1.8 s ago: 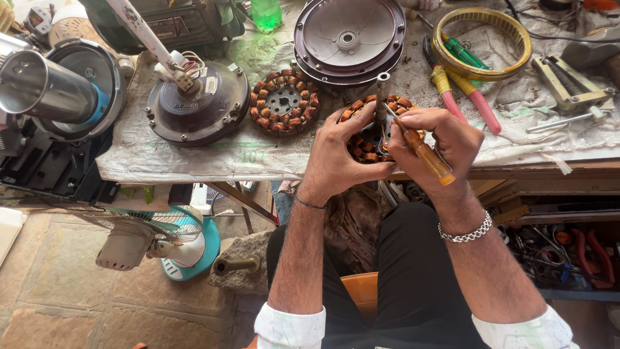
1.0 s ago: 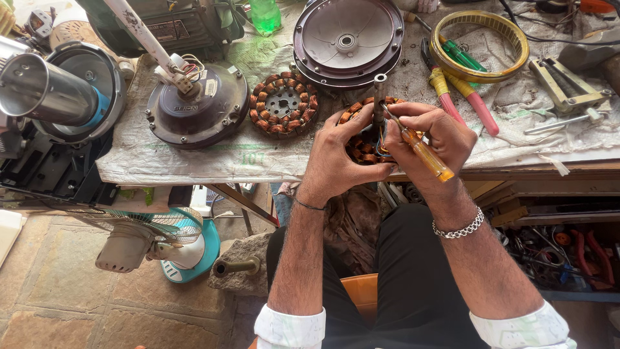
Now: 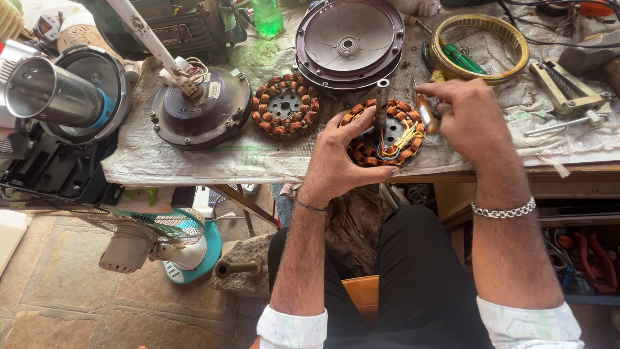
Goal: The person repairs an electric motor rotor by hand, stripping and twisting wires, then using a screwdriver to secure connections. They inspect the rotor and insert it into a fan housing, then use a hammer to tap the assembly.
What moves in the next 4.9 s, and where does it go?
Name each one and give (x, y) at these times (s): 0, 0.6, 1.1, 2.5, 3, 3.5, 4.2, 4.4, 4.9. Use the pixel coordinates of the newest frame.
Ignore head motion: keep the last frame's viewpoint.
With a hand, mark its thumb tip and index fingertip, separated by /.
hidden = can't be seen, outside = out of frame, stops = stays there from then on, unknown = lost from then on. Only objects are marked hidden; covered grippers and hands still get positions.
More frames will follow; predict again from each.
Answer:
left hand: (392, 173)/(372, 108) (389, 180)/(382, 111) stops
right hand: (442, 107)/(422, 92) (379, 144)/(391, 141) (386, 134)/(393, 133) (385, 142)/(392, 141) (383, 149)/(392, 145) (386, 139)/(392, 135) (386, 144)/(396, 138) stops

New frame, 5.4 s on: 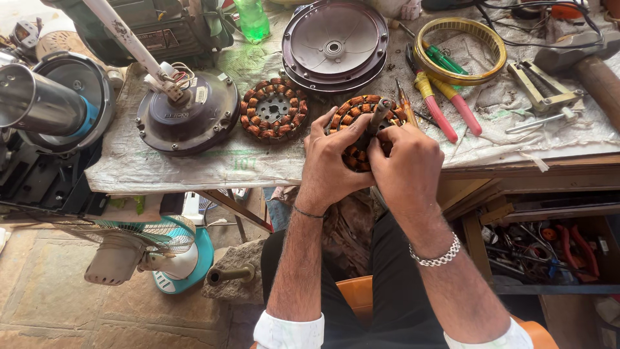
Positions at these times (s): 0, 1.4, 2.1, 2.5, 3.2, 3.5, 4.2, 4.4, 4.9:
left hand: (380, 175)/(371, 115) (378, 175)/(372, 113) (401, 100)/(396, 84) (399, 94)/(395, 88) (404, 98)/(399, 89) (403, 99)/(400, 89) (390, 90)/(394, 86) (388, 86)/(391, 84) (387, 92)/(393, 84)
right hand: (373, 138)/(379, 137) (377, 136)/(381, 135) (384, 146)/(388, 136) (383, 147)/(385, 136) (380, 143)/(386, 137) (390, 137)/(387, 129) (376, 144)/(384, 135) stops

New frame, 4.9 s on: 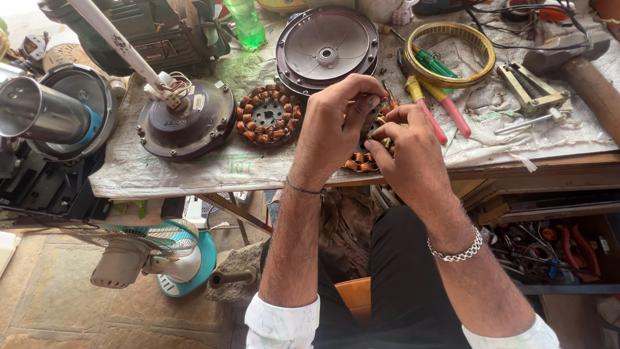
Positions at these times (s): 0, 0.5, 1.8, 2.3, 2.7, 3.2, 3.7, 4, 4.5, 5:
left hand: (374, 97)/(380, 89) (371, 97)/(375, 88) (385, 103)/(383, 95) (388, 101)/(383, 96) (387, 108)/(382, 86) (378, 109)/(381, 96) (383, 105)/(386, 95) (385, 105)/(392, 92) (387, 102)/(391, 93) (390, 101)/(384, 88)
right hand: (370, 146)/(376, 138) (392, 139)/(380, 137) (379, 146)/(381, 133) (389, 145)/(381, 136) (373, 148)/(379, 134) (388, 141)/(381, 134) (395, 141)/(381, 137) (382, 142)/(378, 135) (370, 142)/(377, 131) (370, 147)/(376, 130)

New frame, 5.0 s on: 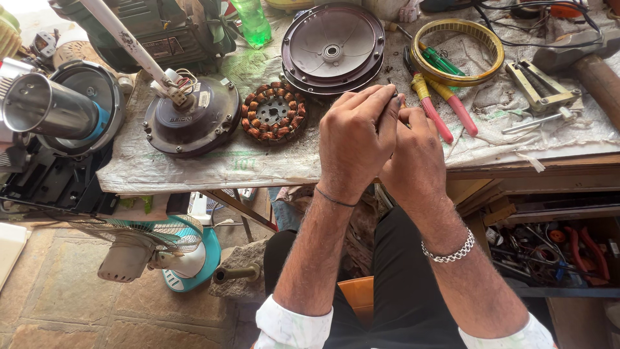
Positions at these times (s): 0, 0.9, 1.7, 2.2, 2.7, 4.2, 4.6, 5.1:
copper-wound motor rotor with steel shaft: (374, 134) (373, 134) (370, 130) (368, 131) (368, 132) (389, 122) (374, 101) (364, 103)
orange-handled screwdriver: (401, 106) (401, 106) (401, 106) (405, 107) hidden hidden (439, 111) (439, 111)
left hand: (396, 98)/(391, 85) (386, 102)/(387, 89) (380, 182)/(332, 103) (377, 179)/(331, 104) (371, 183)/(331, 100) (367, 142)/(368, 118) (345, 135)/(355, 105) (338, 142)/(344, 106)
right hand: (376, 145)/(382, 128) (373, 140)/(380, 130) (416, 134)/(410, 91) (417, 117)/(419, 96) (407, 146)/(415, 108) (392, 150)/(440, 86) (369, 143)/(395, 122) (383, 119)/(375, 132)

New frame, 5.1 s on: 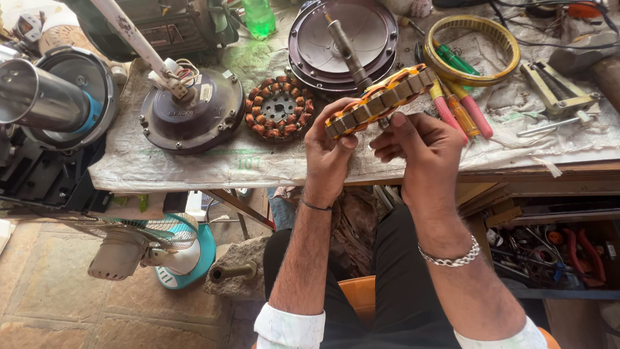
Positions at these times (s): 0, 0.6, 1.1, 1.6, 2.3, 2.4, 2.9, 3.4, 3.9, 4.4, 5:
copper-wound motor rotor with steel shaft: (378, 102) (373, 95) (376, 98) (380, 96) (383, 133) (378, 131) (348, 125) (353, 124) (352, 125) (352, 125) (341, 124)
left hand: (351, 142)/(355, 104) (344, 132)/(347, 98) (350, 134)/(350, 101) (358, 134)/(358, 100) (347, 146)/(386, 105) (350, 143)/(381, 100) (350, 151)/(324, 95) (348, 148)/(328, 96) (346, 146)/(329, 98) (346, 146)/(330, 98) (332, 142)/(325, 99)
right hand: (398, 119)/(388, 132) (372, 121)/(389, 114) (384, 130)/(395, 128) (362, 140)/(440, 68) (350, 177)/(424, 98) (346, 174)/(415, 105) (364, 139)/(359, 119) (365, 140)/(368, 120) (362, 140)/(366, 122) (370, 127)/(365, 124) (385, 120)/(393, 116)

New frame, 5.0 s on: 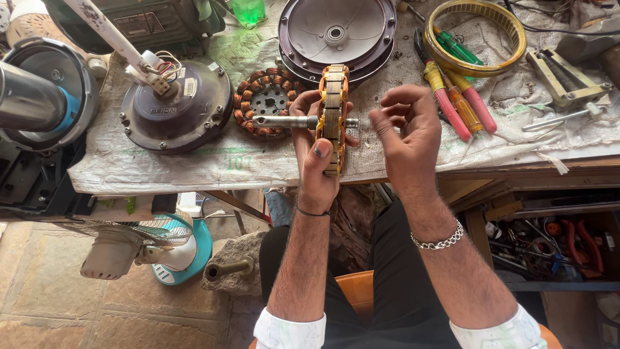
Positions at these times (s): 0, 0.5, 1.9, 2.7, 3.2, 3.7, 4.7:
copper-wound motor rotor with steel shaft: (333, 120) (362, 124) (364, 127) (362, 128) (380, 124) (366, 120) (357, 124)
left hand: (324, 141)/(316, 92) (356, 150)/(336, 91) (346, 145)/(344, 76) (367, 153)/(333, 75) (296, 113)/(372, 79) (309, 110)/(372, 81) (300, 128)/(334, 84)
right hand: (380, 114)/(389, 109) (350, 192)/(392, 65) (440, 95)/(441, 72) (448, 87)/(436, 72) (391, 50)/(387, 56) (388, 59)/(381, 58) (378, 73)/(376, 62)

